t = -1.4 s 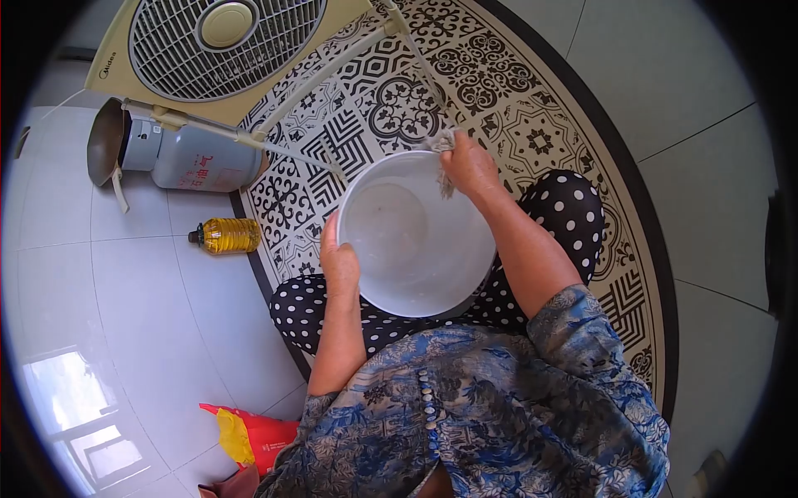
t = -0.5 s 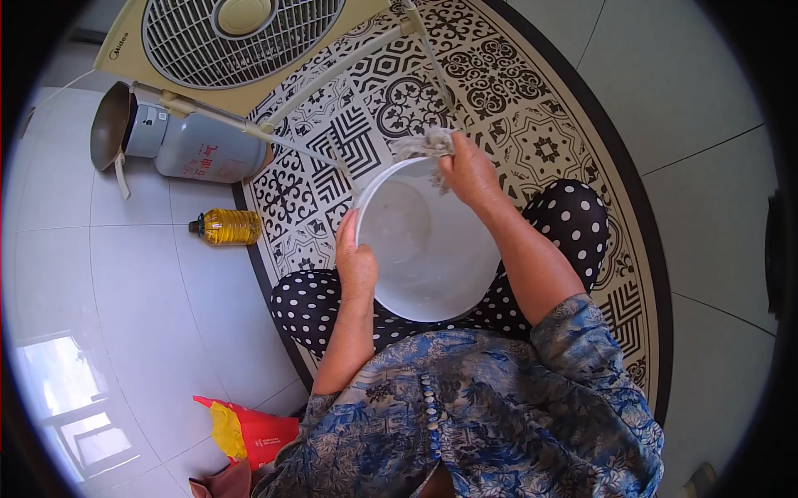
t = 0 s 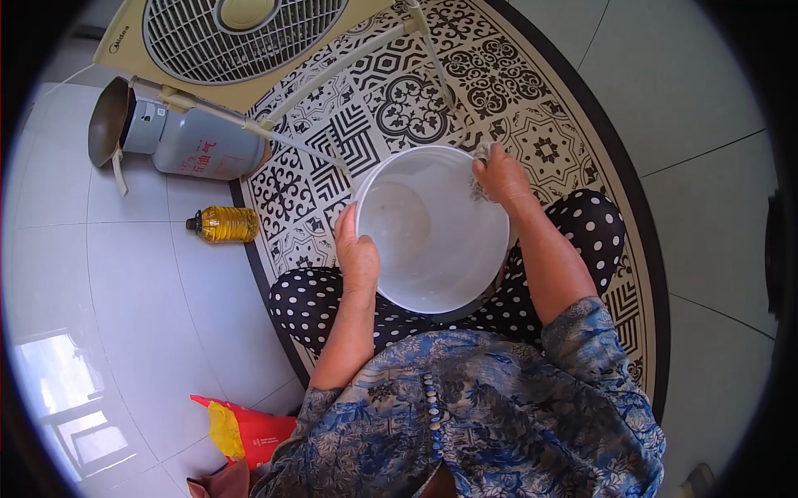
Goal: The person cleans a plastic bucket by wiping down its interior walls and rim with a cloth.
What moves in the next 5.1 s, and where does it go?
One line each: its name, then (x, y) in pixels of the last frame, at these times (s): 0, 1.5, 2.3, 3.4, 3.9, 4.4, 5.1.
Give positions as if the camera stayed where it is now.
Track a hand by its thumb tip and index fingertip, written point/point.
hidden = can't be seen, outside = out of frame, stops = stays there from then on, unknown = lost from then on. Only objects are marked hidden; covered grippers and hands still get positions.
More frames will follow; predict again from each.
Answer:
white plastic bucket: (431, 229) (400, 218) (390, 223) (407, 215) (404, 218) (400, 216) (413, 227)
gray cleaning cloth: (481, 164) (494, 233) (481, 269) (474, 276) (487, 259) (487, 255) (504, 195)
left hand: (362, 239)/(355, 203) (346, 230)/(329, 204) (350, 233)/(329, 214) (348, 237)/(335, 211) (350, 239)/(334, 213) (347, 238)/(332, 211) (365, 251)/(344, 223)
right hand: (479, 163)/(493, 156) (498, 218)/(499, 207) (487, 260)/(480, 253) (484, 263)/(472, 260) (492, 246)/(484, 244) (495, 239)/(485, 236) (498, 175)/(497, 176)

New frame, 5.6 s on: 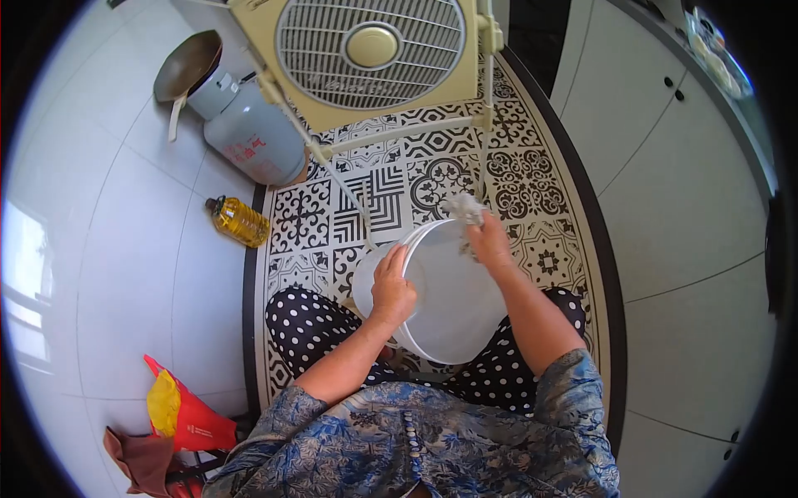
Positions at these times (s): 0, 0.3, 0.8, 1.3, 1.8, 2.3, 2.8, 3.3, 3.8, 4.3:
gray cleaning cloth: (465, 213) (418, 231) (466, 215) (441, 216) (439, 221) (471, 226) (451, 209) (447, 215) (487, 227) (509, 264)
left hand: (403, 281)/(402, 246) (407, 272)/(408, 238) (395, 285)/(397, 250) (397, 282)/(399, 248) (400, 265)/(399, 240) (386, 269)/(395, 242) (387, 291)/(385, 261) (386, 275)/(382, 250) (397, 288)/(392, 261) (396, 289)/(393, 265)
right hand: (470, 228)/(475, 215) (435, 250)/(434, 230) (467, 232)/(474, 221) (459, 234)/(464, 223) (453, 238)/(457, 228) (474, 239)/(480, 231) (457, 229)/(461, 217) (458, 232)/(465, 222) (488, 236)/(496, 233) (510, 250)/(518, 240)

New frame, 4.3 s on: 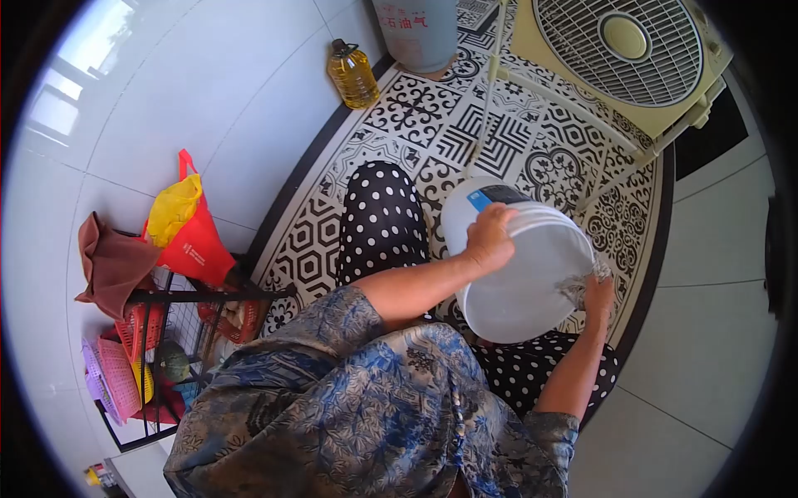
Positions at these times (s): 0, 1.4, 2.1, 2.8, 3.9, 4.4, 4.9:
white plastic bucket: (519, 261) (416, 94) (390, 99) (503, 209) (493, 222) stops
gray cleaning cloth: (583, 285) (612, 299) (578, 300) (597, 275) (532, 272) stops
left hand: (501, 237)/(512, 215) (362, 116)/(349, 100) (350, 131)/(348, 127) (439, 208)/(452, 184) (436, 214)/(447, 189) stops
right hand: (594, 275)/(601, 272) (628, 311)/(625, 294) (595, 304)/(588, 293) (602, 290)/(605, 275) (536, 298)/(540, 274) (533, 299)/(536, 275) (522, 305)/(524, 280)

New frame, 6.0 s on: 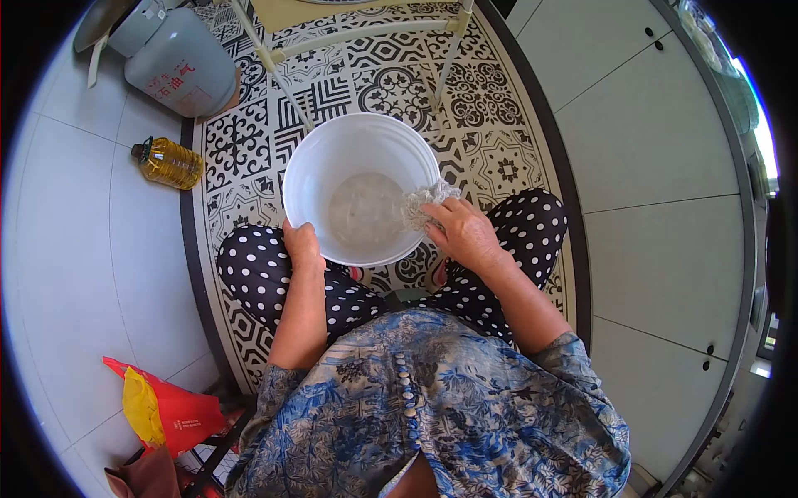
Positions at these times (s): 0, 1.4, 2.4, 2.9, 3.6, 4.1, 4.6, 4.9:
right hand: (434, 226)/(426, 211) (522, 220)/(525, 203) (521, 224)/(523, 210) unknown

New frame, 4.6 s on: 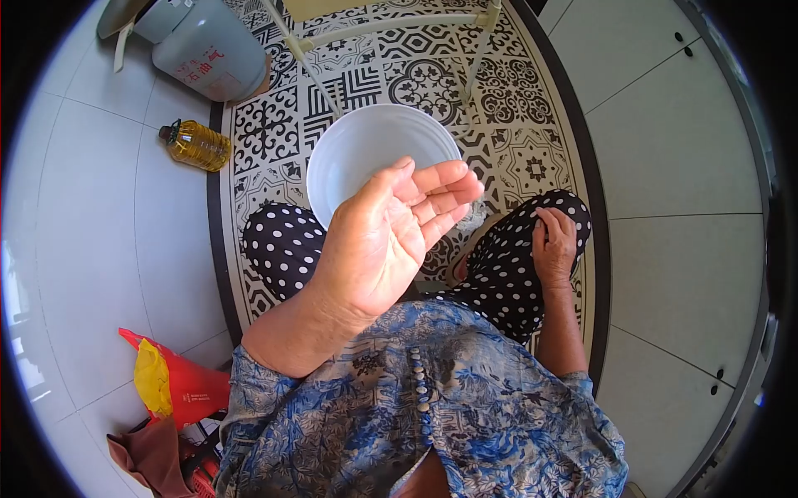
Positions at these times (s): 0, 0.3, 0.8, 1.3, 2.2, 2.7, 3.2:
left hand: (399, 158)/(460, 168) (351, 196)/(360, 175) (296, 243)/(300, 216) (295, 244)/(310, 235) (292, 224)/(314, 180) (518, 111)/(527, 91) (636, 214)/(626, 200)
right hand: (543, 222)/(543, 211) (552, 214)/(558, 196) (549, 213)/(547, 199) (557, 238)/(550, 227) (546, 330)/(537, 319) (554, 239)/(551, 237) (546, 470)/(540, 465)

